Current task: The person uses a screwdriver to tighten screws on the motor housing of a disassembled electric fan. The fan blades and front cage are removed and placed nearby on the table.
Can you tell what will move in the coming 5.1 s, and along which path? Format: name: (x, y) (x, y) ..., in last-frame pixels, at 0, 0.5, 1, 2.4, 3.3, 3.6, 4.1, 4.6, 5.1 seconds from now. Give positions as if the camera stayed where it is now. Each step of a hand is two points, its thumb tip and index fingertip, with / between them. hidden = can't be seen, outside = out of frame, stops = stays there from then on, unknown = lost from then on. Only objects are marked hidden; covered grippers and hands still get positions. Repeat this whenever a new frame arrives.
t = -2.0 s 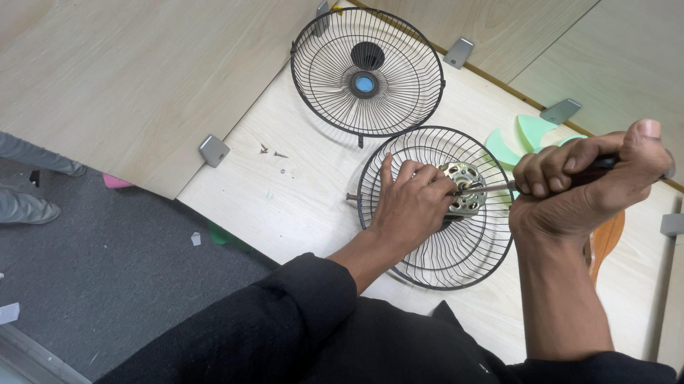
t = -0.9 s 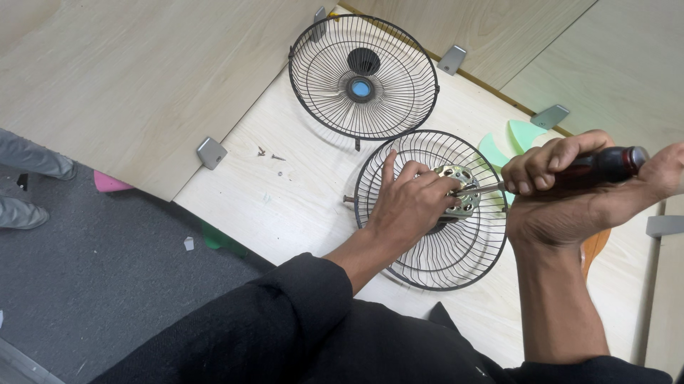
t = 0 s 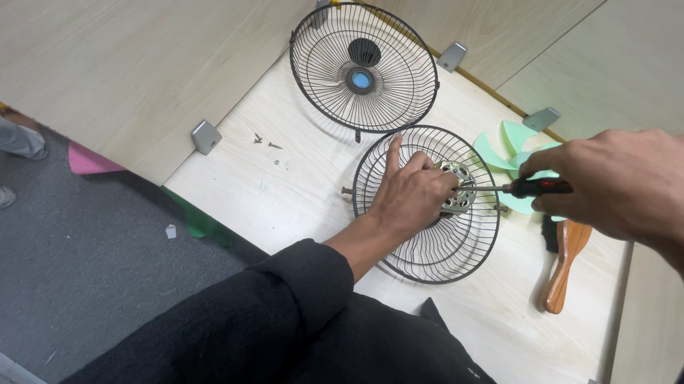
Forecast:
screwdriver with black and red handle: (531, 188) (548, 179) (557, 186) (558, 192) (561, 173) (558, 190) (563, 183) (542, 175) (545, 183)
left hand: (450, 191)/(451, 188) (448, 193)/(449, 189) (448, 193)/(468, 178) (454, 187)/(460, 189) (455, 197)/(458, 197) (452, 194)/(451, 200) (459, 195)/(460, 200) (460, 194)/(465, 195) (468, 206)/(470, 198)
right hand: (546, 210)/(549, 185) (512, 201)/(507, 185) (513, 194)/(533, 214) (524, 203)/(520, 192) (510, 193)/(517, 209) (495, 208)/(511, 210) (496, 208)/(513, 206) (635, 141)/(599, 110) (653, 149)/(589, 188)

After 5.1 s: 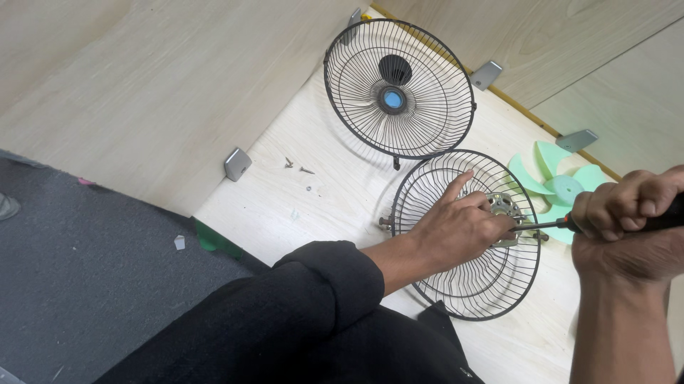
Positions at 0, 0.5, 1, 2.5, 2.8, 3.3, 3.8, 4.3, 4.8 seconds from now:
left hand: (507, 236)/(508, 227) (495, 228)/(513, 225) (494, 227)/(516, 219) (496, 248)/(495, 229) (494, 231)/(497, 218) (487, 227)/(495, 229) (497, 249)/(497, 224) (492, 229)/(493, 227) (493, 238)/(494, 226)
right hand: outside/(642, 227) (681, 227)/(622, 219) (664, 229)/(646, 206) (630, 171)/(666, 178) (642, 166)/(632, 181) (671, 208)/(620, 220) (668, 164)/(634, 204) (667, 209)/(618, 224) outside/(624, 217)

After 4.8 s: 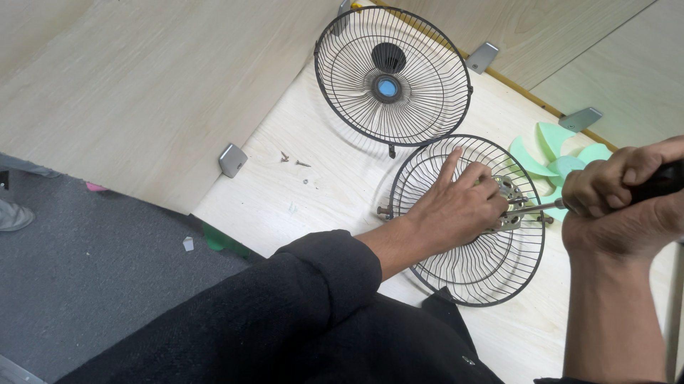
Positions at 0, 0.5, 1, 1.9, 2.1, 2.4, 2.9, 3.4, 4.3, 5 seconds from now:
left hand: (494, 224)/(495, 213) (494, 213)/(495, 208) (497, 224)/(497, 211) (498, 232)/(497, 209) (497, 215)/(495, 201) (491, 213)/(495, 207) (495, 223)/(496, 205) (484, 210)/(498, 207) (498, 215)/(501, 198) (501, 232)/(501, 206)
right hand: outside/(626, 195) outside/(623, 199) outside/(629, 214) outside/(634, 209) outside/(633, 205) outside/(624, 205) outside/(630, 205) outside/(632, 203) outside/(644, 197) (677, 158)/(636, 190)

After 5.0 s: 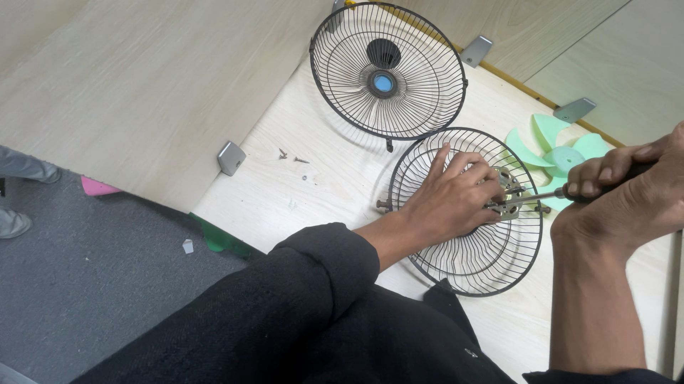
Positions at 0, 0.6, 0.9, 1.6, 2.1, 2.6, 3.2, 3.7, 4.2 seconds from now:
left hand: (498, 223)/(497, 198) (481, 205)/(497, 197) (494, 221)/(499, 202) (480, 208)/(494, 203) (491, 209)/(485, 194) (482, 206)/(495, 200) (489, 210)/(492, 196) (492, 223)/(496, 196) (488, 210)/(489, 197)
right hand: (668, 143)/(629, 176) outside/(628, 194) outside/(642, 199) (679, 143)/(644, 190) outside/(632, 183) outside/(620, 197) outside/(615, 186) outside/(640, 183) outside/(623, 187)

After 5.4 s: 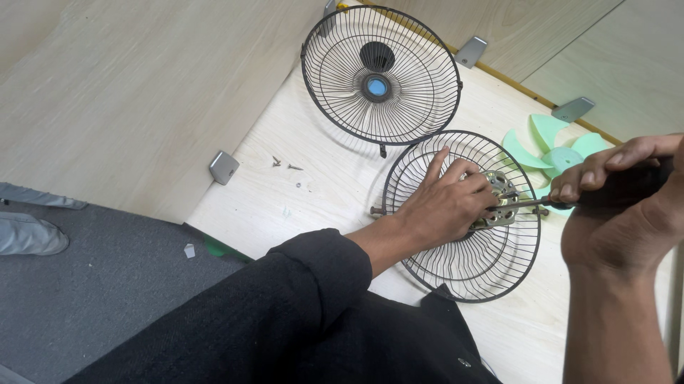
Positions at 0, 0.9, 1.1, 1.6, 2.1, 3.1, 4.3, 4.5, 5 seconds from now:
right hand: outside/(615, 194) (675, 176)/(616, 203) outside/(622, 197) outside/(638, 193) outside/(620, 189) outside/(610, 201) outside/(634, 188) outside/(609, 193) (683, 151)/(595, 191)

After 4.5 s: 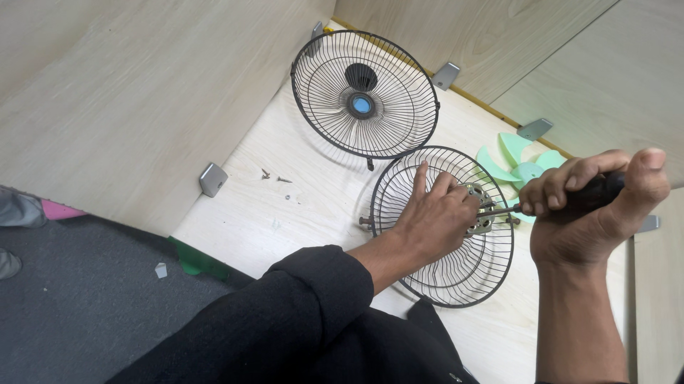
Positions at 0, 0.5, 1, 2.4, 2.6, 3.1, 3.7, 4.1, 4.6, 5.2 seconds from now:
screwdriver with black and red handle: (545, 203) (538, 202) (548, 204) (532, 219) (533, 207) (536, 200) (537, 213) stops
left hand: (464, 214)/(468, 210) (457, 221)/(470, 213) (437, 150)/(435, 144) outside outside outside (458, 243)/(453, 188) (453, 251)/(447, 224) (483, 243)/(481, 223) (472, 240)/(467, 220)
right hand: (646, 171)/(574, 198) (631, 160)/(563, 196) (637, 156)/(576, 199) (620, 161)/(570, 202) (634, 157)/(576, 194) (625, 168)/(573, 190) (633, 173)/(573, 205) (637, 165)/(572, 202) (638, 187)/(579, 215) (641, 184)/(562, 215)

